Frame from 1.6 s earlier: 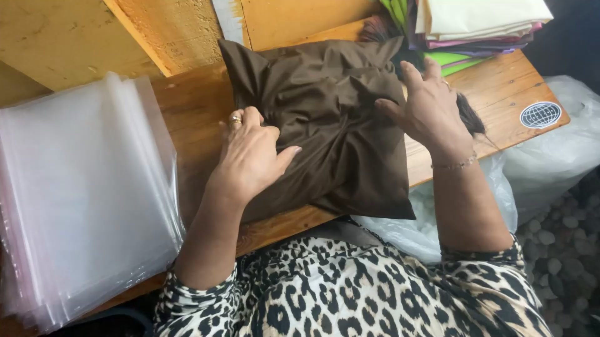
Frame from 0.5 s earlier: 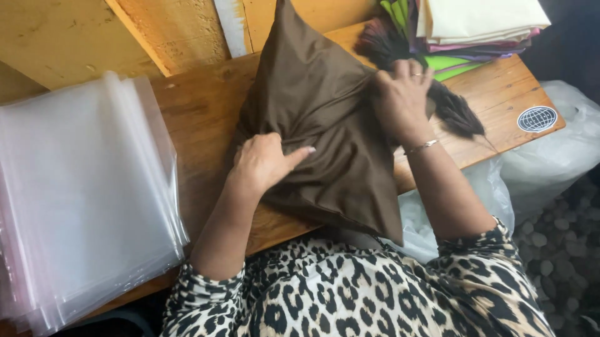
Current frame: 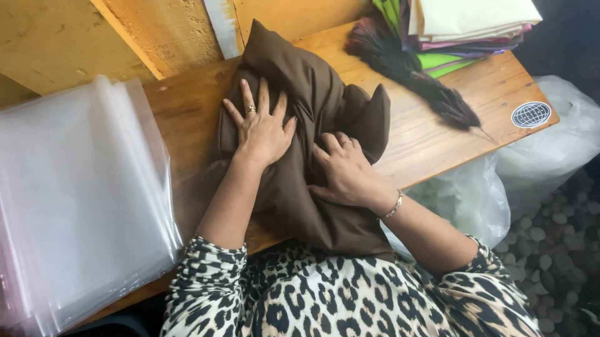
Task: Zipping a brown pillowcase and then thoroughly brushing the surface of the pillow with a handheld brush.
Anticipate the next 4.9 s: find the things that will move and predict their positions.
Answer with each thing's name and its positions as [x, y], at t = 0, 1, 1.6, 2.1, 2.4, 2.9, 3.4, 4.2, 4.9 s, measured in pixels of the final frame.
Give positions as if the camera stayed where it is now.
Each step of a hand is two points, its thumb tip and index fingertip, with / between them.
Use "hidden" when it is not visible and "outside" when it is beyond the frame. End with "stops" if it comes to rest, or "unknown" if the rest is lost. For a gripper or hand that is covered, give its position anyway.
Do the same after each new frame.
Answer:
brown pillow: [302, 140] [307, 151] [309, 143] [302, 151] [299, 137] [303, 160] [312, 136] [298, 140] [286, 130]
left hand: [295, 120]/[283, 95] [283, 124]/[244, 87] [298, 135]/[282, 128] [289, 130]/[298, 87] [274, 123]/[256, 130] [280, 135]/[279, 105] [279, 131]/[246, 70] [283, 140]/[280, 99] [280, 142]/[253, 108]
right hand: [312, 193]/[312, 150] [382, 179]/[397, 140] [323, 149]/[330, 133] [316, 149]/[320, 116] [357, 106]/[363, 100] [308, 159]/[310, 112] [345, 111]/[360, 66] [304, 162]/[305, 107] [315, 178]/[318, 126]

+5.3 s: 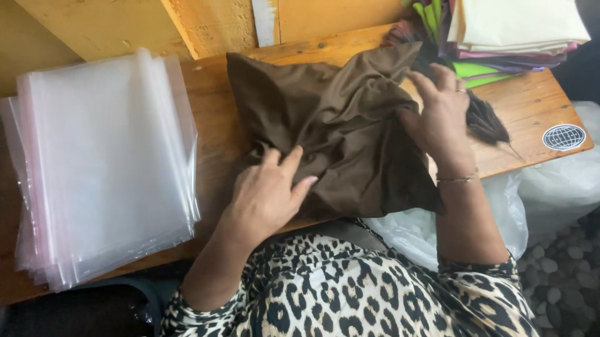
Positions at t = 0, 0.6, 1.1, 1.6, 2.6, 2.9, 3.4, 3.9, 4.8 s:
brown pillow: [333, 131] [317, 138] [314, 145] [314, 143] [320, 132] [314, 127] [350, 140] [319, 156] [321, 143]
left hand: [312, 181]/[300, 152] [320, 119]/[306, 91] [307, 121]/[298, 111] [319, 128]/[315, 93] [306, 119]/[284, 96] [301, 115]/[273, 99] [326, 190]/[300, 195] [324, 99]/[316, 78] [298, 106]/[285, 82]
right hand: [402, 114]/[409, 74] [338, 150]/[338, 110] [338, 126]/[350, 124] [339, 101]/[330, 92] [370, 127]/[374, 105] [352, 167]/[362, 130] [403, 87]/[392, 65] [321, 144]/[326, 136] [367, 71]/[365, 69]

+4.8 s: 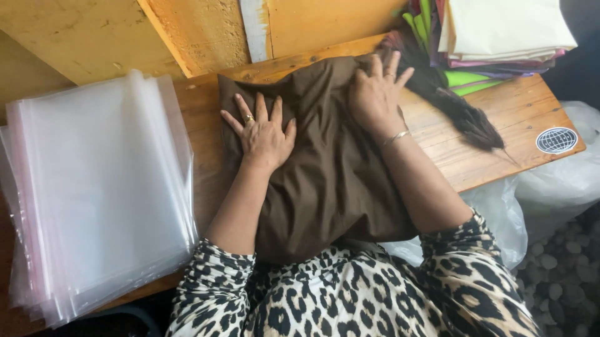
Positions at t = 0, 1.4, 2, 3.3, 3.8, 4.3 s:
brown pillow: [317, 157] [321, 153] [322, 165] [329, 156] [331, 153] [333, 141]
left hand: [293, 123]/[279, 99] [299, 128]/[280, 94] [300, 128]/[282, 100] [315, 150]/[295, 119] [274, 145]/[257, 108] [359, 179]/[337, 138]
right hand: [359, 85]/[357, 82] [338, 86]/[346, 67] [323, 123]/[315, 97] [344, 153]/[343, 124] [379, 157]/[390, 111] [352, 182]/[353, 146]

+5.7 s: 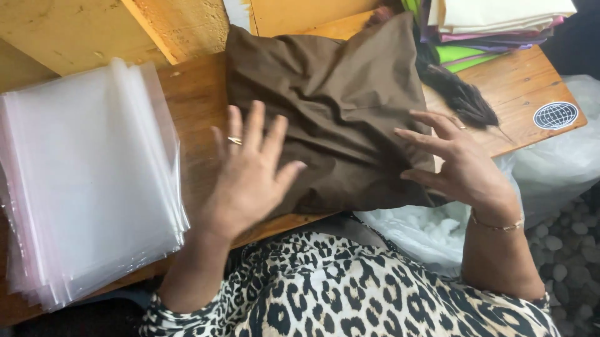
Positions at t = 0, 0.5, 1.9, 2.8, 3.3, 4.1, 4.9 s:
brown pillow: [328, 120] [315, 112] [301, 159] [299, 158] [303, 147] [279, 103] [299, 120]
left hand: [300, 168]/[283, 123] [324, 167]/[307, 131] [303, 131]/[288, 102] [303, 103]/[292, 84] [293, 107]/[269, 79] [301, 123]/[281, 92] [316, 141]/[296, 106]
right hand: [401, 178]/[396, 132] [332, 164]/[331, 114] [320, 143]/[315, 116] [312, 163]/[314, 149] [328, 121]/[332, 118] [319, 148]/[324, 112] [313, 153]/[310, 125]

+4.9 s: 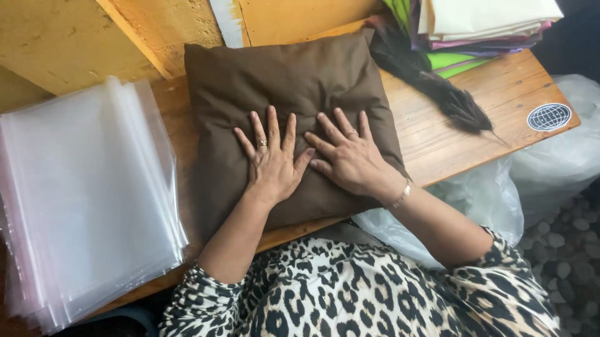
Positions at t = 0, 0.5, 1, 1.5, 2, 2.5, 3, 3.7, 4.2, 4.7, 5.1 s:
brown pillow: [295, 131] [299, 126] [299, 126] [304, 126] [300, 128] [310, 125] [295, 137] [300, 131] [295, 132] [304, 127] [298, 130]
dark feather duster brush: [428, 80] [421, 75] [251, 99] [360, 54] [351, 66] [237, 128] [352, 74] [340, 59] [361, 58] [254, 137] [368, 69]
left hand: [313, 152]/[292, 117] [325, 156]/[309, 123] [328, 169]/[314, 138] [332, 170]/[320, 133] [332, 171]/[320, 135] [280, 160]/[272, 160] [292, 142]/[270, 114] [289, 144]/[269, 117] [289, 145]/[270, 119] [285, 152]/[273, 135] [289, 145]/[269, 120]
right hand: [311, 163]/[306, 135] [434, 99]/[465, 69] [336, 148]/[332, 121] [404, 91]/[397, 75] [394, 101]/[391, 99] [306, 182]/[301, 155] [374, 125]/[369, 105] [367, 118]/[365, 95] [384, 100]/[385, 99] [320, 188]/[302, 156] [387, 128]/[385, 109]

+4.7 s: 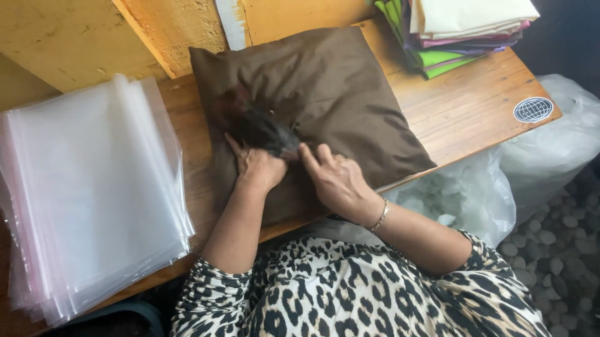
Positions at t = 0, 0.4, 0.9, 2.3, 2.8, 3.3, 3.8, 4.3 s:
brown pillow: [305, 122] [299, 124] [295, 123] [302, 124] [299, 117] [303, 116] [302, 126] [289, 136]
dark feather duster brush: [261, 126] [366, 62] [371, 55] [280, 124] [341, 50] [350, 40] [333, 95] [255, 159]
left hand: [288, 146]/[275, 130] [292, 138]/[271, 115] [291, 139]/[270, 115] [300, 129]/[269, 98] [306, 144]/[273, 116] [303, 148]/[270, 121] [265, 142]/[252, 99] [276, 129]/[252, 104]
right hand: [323, 178]/[304, 148] [384, 120]/[382, 102] [389, 112]/[388, 104] [331, 175]/[316, 154] [367, 101]/[361, 90] [383, 81]/[379, 77] [363, 163]/[360, 145] [325, 176]/[305, 158]

